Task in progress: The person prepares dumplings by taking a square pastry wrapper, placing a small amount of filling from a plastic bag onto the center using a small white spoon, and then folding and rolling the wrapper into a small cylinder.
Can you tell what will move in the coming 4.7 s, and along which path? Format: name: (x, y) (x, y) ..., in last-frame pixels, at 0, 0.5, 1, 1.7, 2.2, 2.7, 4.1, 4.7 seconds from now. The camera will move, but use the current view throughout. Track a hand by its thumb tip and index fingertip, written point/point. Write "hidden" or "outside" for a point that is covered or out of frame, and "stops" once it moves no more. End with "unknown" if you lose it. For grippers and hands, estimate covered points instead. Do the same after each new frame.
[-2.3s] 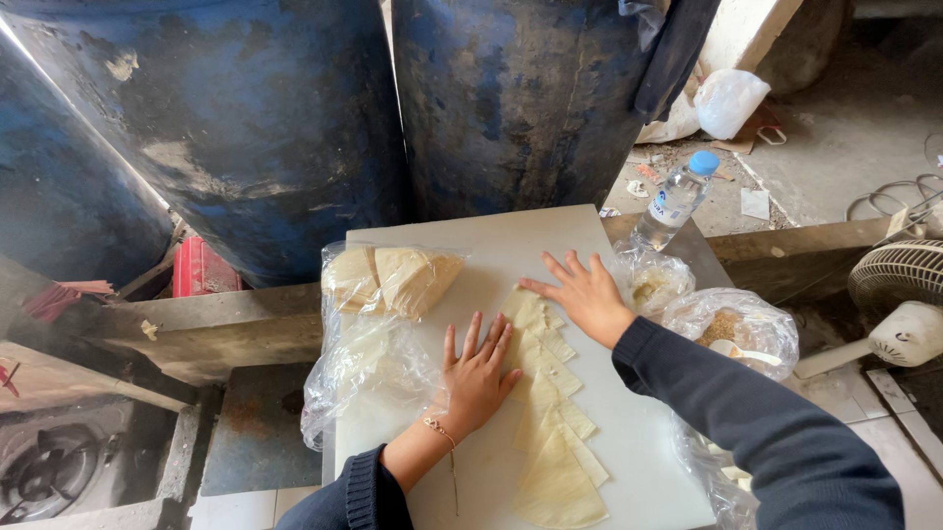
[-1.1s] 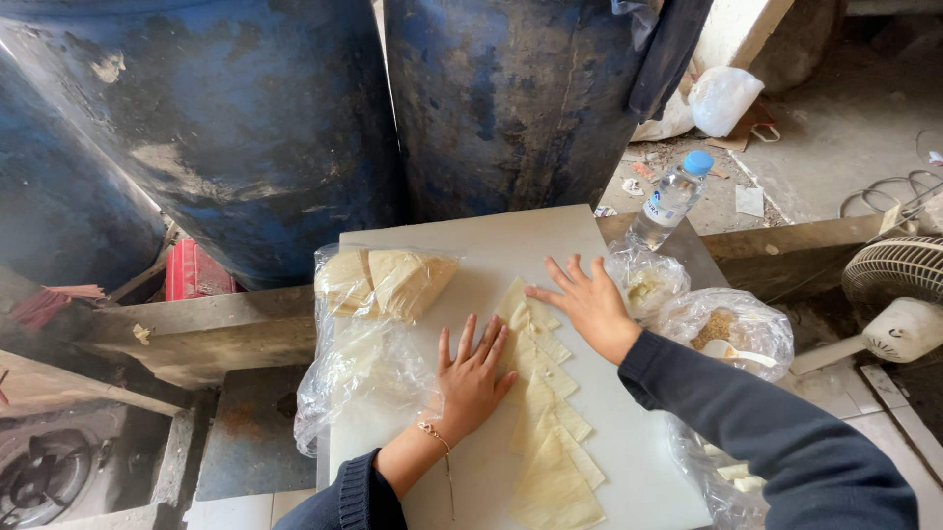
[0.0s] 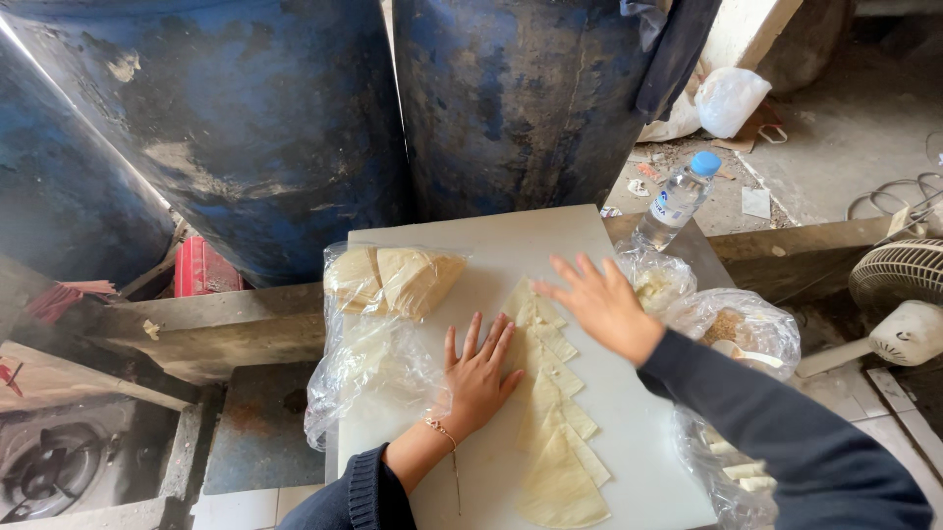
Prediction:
left hand: (518, 370)/(509, 323) (518, 371)/(508, 324) (517, 373)/(507, 318) (522, 521)/(536, 506) (527, 520)/(534, 516) (531, 521)/(536, 516) (620, 331)/(610, 313) (615, 299)/(605, 297)
right hand: (585, 300)/(536, 277) (574, 304)/(524, 284) (581, 306)/(546, 279) (609, 501)/(557, 439) (614, 482)/(548, 444) (630, 451)/(564, 410) (649, 323)/(632, 302) (681, 329)/(667, 320)

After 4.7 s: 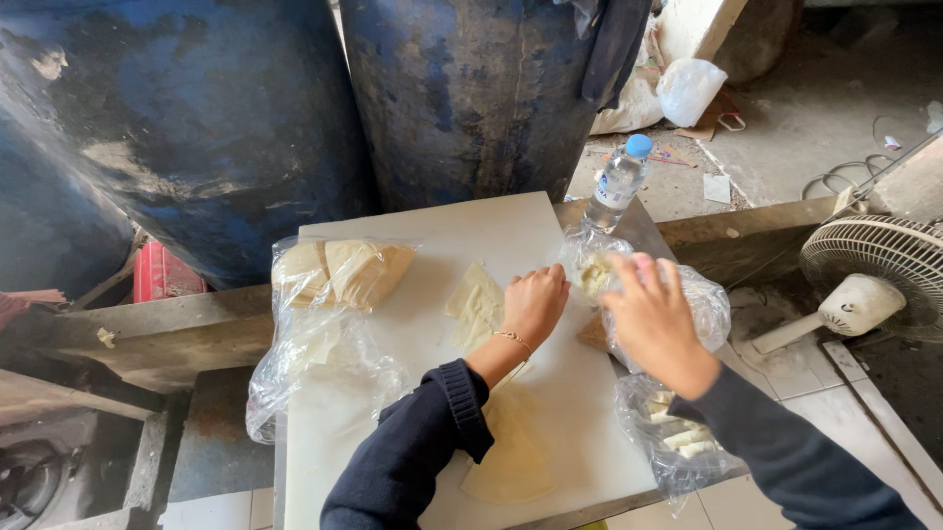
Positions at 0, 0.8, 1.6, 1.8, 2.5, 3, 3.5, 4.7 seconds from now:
small white plastic spoon: (680, 333) (674, 332) (681, 357) (692, 396) (652, 396) (643, 369) (544, 483) (692, 348)
left hand: (567, 285)/(557, 284) outside/(504, 521) outside outside outside outside (479, 526)/(467, 500) (480, 519)/(486, 503)
right hand: (621, 310)/(609, 302) (693, 330)/(686, 320) (732, 365)/(720, 359) (747, 408)/(731, 397) (687, 400)/(672, 396) (691, 376)/(681, 371) (589, 467)/(576, 469) (614, 450)/(617, 445)

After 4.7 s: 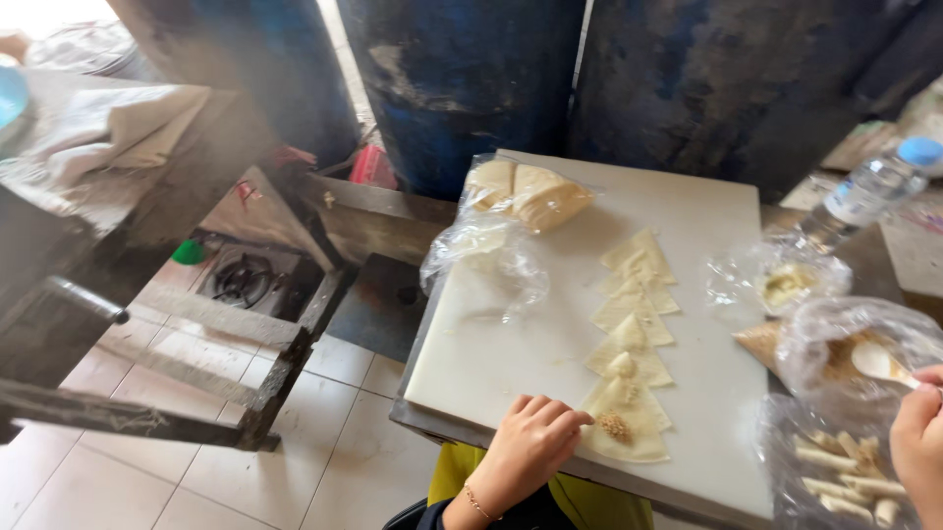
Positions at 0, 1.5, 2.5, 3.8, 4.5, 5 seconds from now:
pale triangular pastry wrapper: (623, 421) (608, 420) (616, 421) (629, 413) (628, 401) (625, 394)
left hand: (576, 433)/(587, 422) (578, 443)/(588, 434) (597, 461)/(601, 449) (591, 439)/(616, 420) (610, 419)/(624, 401) (604, 414)/(621, 396)
right hand: (728, 453)/(734, 450) (625, 463)/(634, 448) (622, 462)/(624, 446) (647, 450)/(635, 417) (647, 430)/(639, 403) (647, 420)/(639, 392)

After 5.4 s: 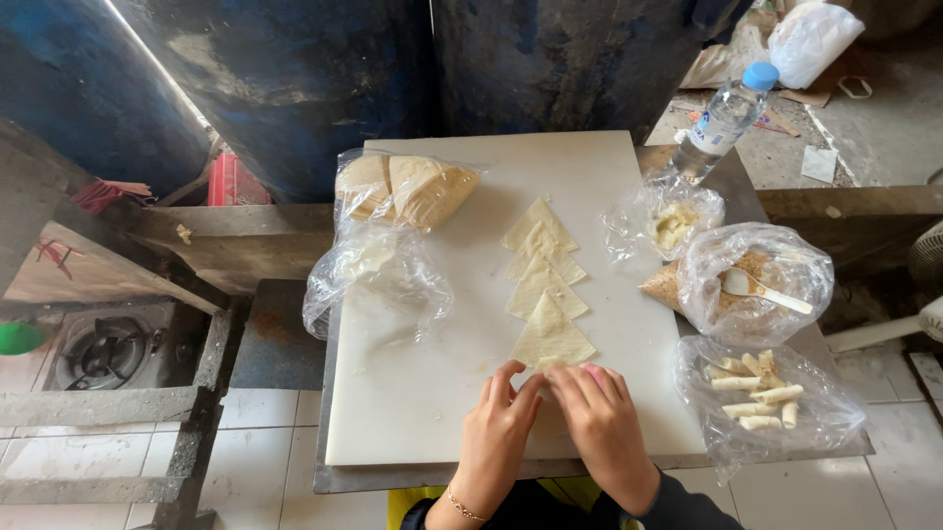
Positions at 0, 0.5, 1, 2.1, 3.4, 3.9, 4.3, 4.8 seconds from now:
small white plastic spoon: (762, 291) (762, 291) (762, 291) (789, 294) (617, 396) (741, 293) (753, 298) (753, 298)
pale triangular pastry wrapper: (536, 375) (557, 365) (780, 379) (776, 375) hidden hidden hidden hidden
pale triangular pastry wrapper: (545, 423) (545, 423) (567, 407) (565, 404) (565, 404) (565, 404) (568, 395) (560, 393)
left hand: (536, 400)/(541, 373) (527, 408)/(537, 395) (539, 424)/(539, 403) (550, 442)/(552, 435) (517, 440)/(521, 429) (506, 438)/(523, 423) (523, 421)/(528, 408) (546, 420)/(556, 392)
right hand: (554, 389)/(555, 365) (559, 377)/(560, 357) (779, 380)/(794, 353) (833, 310)/(813, 306) (669, 433)/(661, 421) (761, 315)/(758, 305) (660, 404)/(658, 389) (590, 428)/(589, 403)

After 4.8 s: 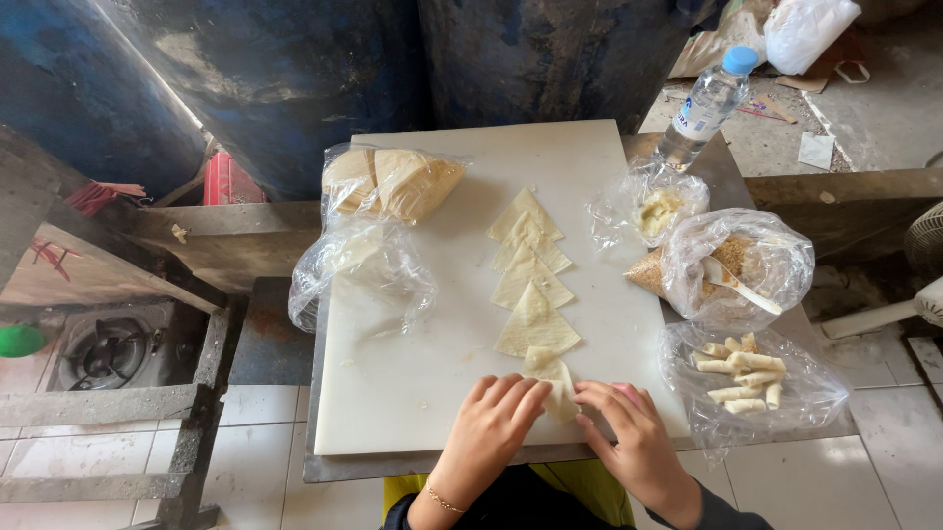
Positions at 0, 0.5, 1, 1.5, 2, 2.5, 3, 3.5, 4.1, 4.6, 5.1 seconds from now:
left hand: (536, 411)/(545, 384) (535, 430)/(542, 414) (541, 421)/(533, 419) (523, 431)/(541, 416) (522, 427)/(539, 410) (523, 423)/(536, 400) (527, 415)/(537, 392) (542, 416)/(538, 406) (539, 406)/(537, 391) (535, 405)/(543, 379) (541, 405)/(545, 362)
right hand: (581, 419)/(580, 394) (572, 444)/(562, 407) (559, 420)/(563, 410) (561, 428)/(556, 409) (560, 424)/(551, 403) (569, 419)/(547, 392) (559, 406)/(546, 383) (563, 415)/(552, 399) (555, 410)/(552, 394) (560, 399)/(556, 383) (568, 389)/(572, 372)

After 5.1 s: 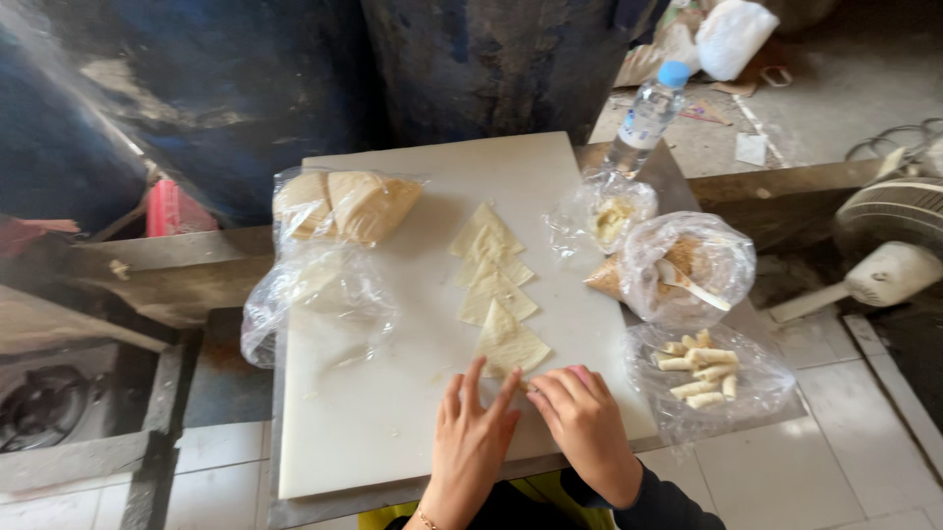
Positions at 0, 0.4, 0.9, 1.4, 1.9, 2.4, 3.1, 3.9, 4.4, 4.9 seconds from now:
small white plastic spoon: (690, 286) (690, 286) (690, 286) (717, 274) (718, 276) (701, 318) (555, 395) (634, 344) (689, 286) (689, 286)
pale triangular pastry wrapper: (529, 386) (714, 347) (708, 352) hidden hidden hidden hidden hidden hidden hidden
pale triangular pastry wrapper: (508, 342) (509, 339) (507, 339) (532, 391) (531, 396) (531, 396) (531, 396) (533, 391) (536, 388) (529, 399)
left hand: (512, 412)/(513, 369) (488, 396)/(492, 364) (462, 383)/(470, 366) (496, 438)/(504, 425) (493, 440)/(500, 429) (490, 435)/(500, 425) (498, 426)/(497, 415) (524, 439)/(528, 409) (521, 431)/(529, 416) (509, 423)/(508, 417)
right hand: (538, 394)/(540, 377) (718, 360)/(723, 332) (724, 329)/(741, 302) (741, 289)/(737, 279) (754, 293)/(742, 286) (751, 338)/(734, 328) (608, 392)/(595, 382) (690, 358)/(678, 347) (693, 317)/(720, 284) (557, 460)/(556, 442)

